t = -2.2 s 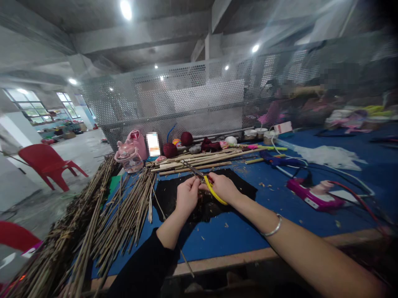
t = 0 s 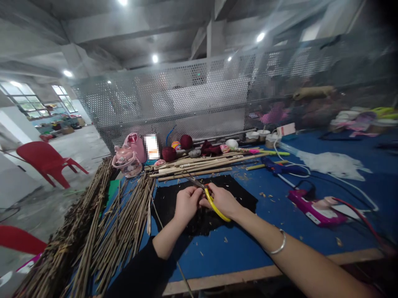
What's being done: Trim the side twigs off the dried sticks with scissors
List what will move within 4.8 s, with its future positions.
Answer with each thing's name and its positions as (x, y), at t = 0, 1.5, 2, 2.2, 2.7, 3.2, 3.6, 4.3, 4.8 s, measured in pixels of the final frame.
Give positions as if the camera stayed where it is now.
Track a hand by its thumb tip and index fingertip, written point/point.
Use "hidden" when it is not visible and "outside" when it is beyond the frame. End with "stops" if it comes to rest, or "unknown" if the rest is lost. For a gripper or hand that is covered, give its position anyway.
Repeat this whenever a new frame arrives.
right hand: (200, 202)/(207, 193) (204, 207)/(211, 197) (203, 205)/(212, 198) (204, 203)/(212, 200) (203, 207)/(211, 197) (203, 207)/(212, 197) (204, 204)/(212, 197) (203, 209)/(210, 196) (203, 203)/(212, 198)

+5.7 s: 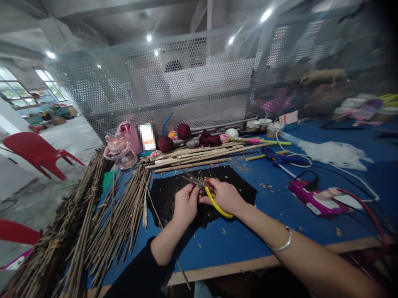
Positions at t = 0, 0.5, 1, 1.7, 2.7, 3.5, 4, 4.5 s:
left hand: (199, 188)/(203, 193) (200, 187)/(201, 190) (198, 185)/(201, 189) (200, 186)/(202, 187) (200, 187)/(203, 187) (197, 185)/(197, 186) (197, 185)/(196, 182) (196, 184)/(195, 183)

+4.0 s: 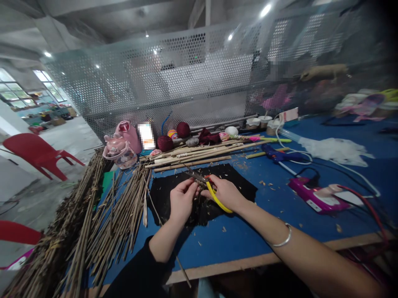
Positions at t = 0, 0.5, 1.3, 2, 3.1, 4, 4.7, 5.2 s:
left hand: (197, 184)/(196, 180) (196, 183)/(194, 181) (196, 183)/(194, 181) (196, 184)/(197, 182) (196, 184)/(200, 186) (195, 185)/(198, 192) (193, 184)/(199, 186) (194, 184)/(201, 187)
right hand: (202, 192)/(208, 186) (201, 198)/(206, 183) (202, 193)/(209, 189) (201, 195)/(207, 185) (201, 197)/(207, 188) (201, 193)/(209, 190) (201, 195)/(206, 187) (201, 202)/(206, 188)

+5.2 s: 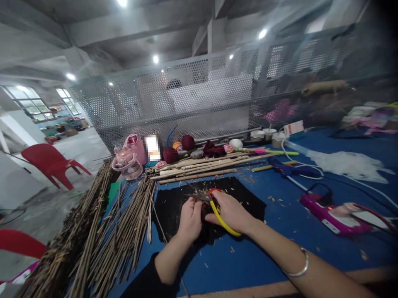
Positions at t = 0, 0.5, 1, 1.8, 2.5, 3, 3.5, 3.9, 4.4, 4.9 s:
scissors with yellow and red handles: (213, 204) (214, 206) (215, 203) (214, 197) (220, 194) (212, 202) stops
left hand: (200, 198)/(207, 202) (200, 198)/(207, 198) (200, 199)/(201, 209) (203, 202)/(203, 207) (205, 201)/(206, 203) (198, 198)/(202, 199) (197, 199)/(201, 204) (196, 198)/(199, 203) (196, 199)/(200, 204) (195, 197)/(195, 208)
right hand: (207, 218)/(212, 203) (206, 214)/(213, 205) (208, 209)/(217, 206) (207, 204)/(213, 200) (208, 204)/(214, 195) (203, 216)/(208, 201) (203, 214)/(212, 207) (204, 209)/(213, 208) (203, 213)/(209, 204) (204, 209)/(214, 209)

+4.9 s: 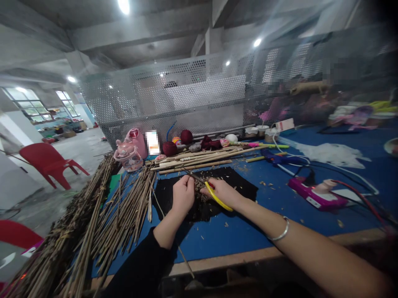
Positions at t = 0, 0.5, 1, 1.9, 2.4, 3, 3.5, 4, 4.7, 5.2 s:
scissors with yellow and red handles: (208, 186) (211, 185) (213, 178) (214, 176) (229, 169) (225, 169) (226, 168) (229, 168) (227, 167) (225, 167)
thin dried stick: hidden hidden (154, 186) (211, 188) (235, 179) (225, 171) (222, 172) (221, 171) (212, 175) (211, 175)
left hand: (192, 179)/(193, 188) (194, 180)/(195, 188) (163, 193)/(157, 193) (188, 167)/(184, 169) (197, 178)/(201, 175) (200, 183)/(206, 180) (207, 190)/(212, 190) (200, 179)/(201, 178) (219, 191)/(215, 194) (222, 196)/(219, 197)
right hand: (201, 191)/(210, 192) (205, 189)/(215, 187) (208, 182)/(217, 184) (206, 182)/(211, 185) (220, 177)/(224, 177) (218, 179)/(220, 185) (216, 178)/(218, 180) (217, 171)/(220, 176) (216, 171)/(218, 177) (212, 176)/(216, 176)

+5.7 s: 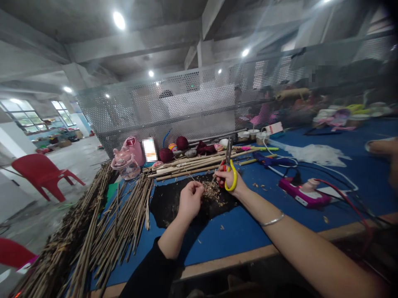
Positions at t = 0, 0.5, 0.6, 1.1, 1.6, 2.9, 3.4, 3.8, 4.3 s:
scissors with yellow and red handles: (229, 166) (216, 172) (222, 168) (218, 171) (211, 175) (212, 187) (210, 189) stops
thin dried stick: (195, 180) (190, 179) (183, 178) (197, 181) (211, 205) (202, 205) stops
broken-off piece of dried stick: (219, 170) (210, 187) (217, 184) (215, 172) stops
left hand: (204, 187)/(204, 189) (192, 181)/(193, 181) (187, 179)/(187, 179) (195, 184)/(198, 184) (201, 186)/(199, 183) (195, 181)/(196, 186) (199, 184)/(198, 188) stops
right hand: (214, 172)/(221, 172) (207, 183)/(211, 181) (212, 177)/(215, 176) (208, 177)/(215, 181) (202, 188)/(208, 185) (205, 193)/(210, 190) (202, 198)/(204, 190) (201, 197)/(209, 195) (202, 199)/(204, 190)

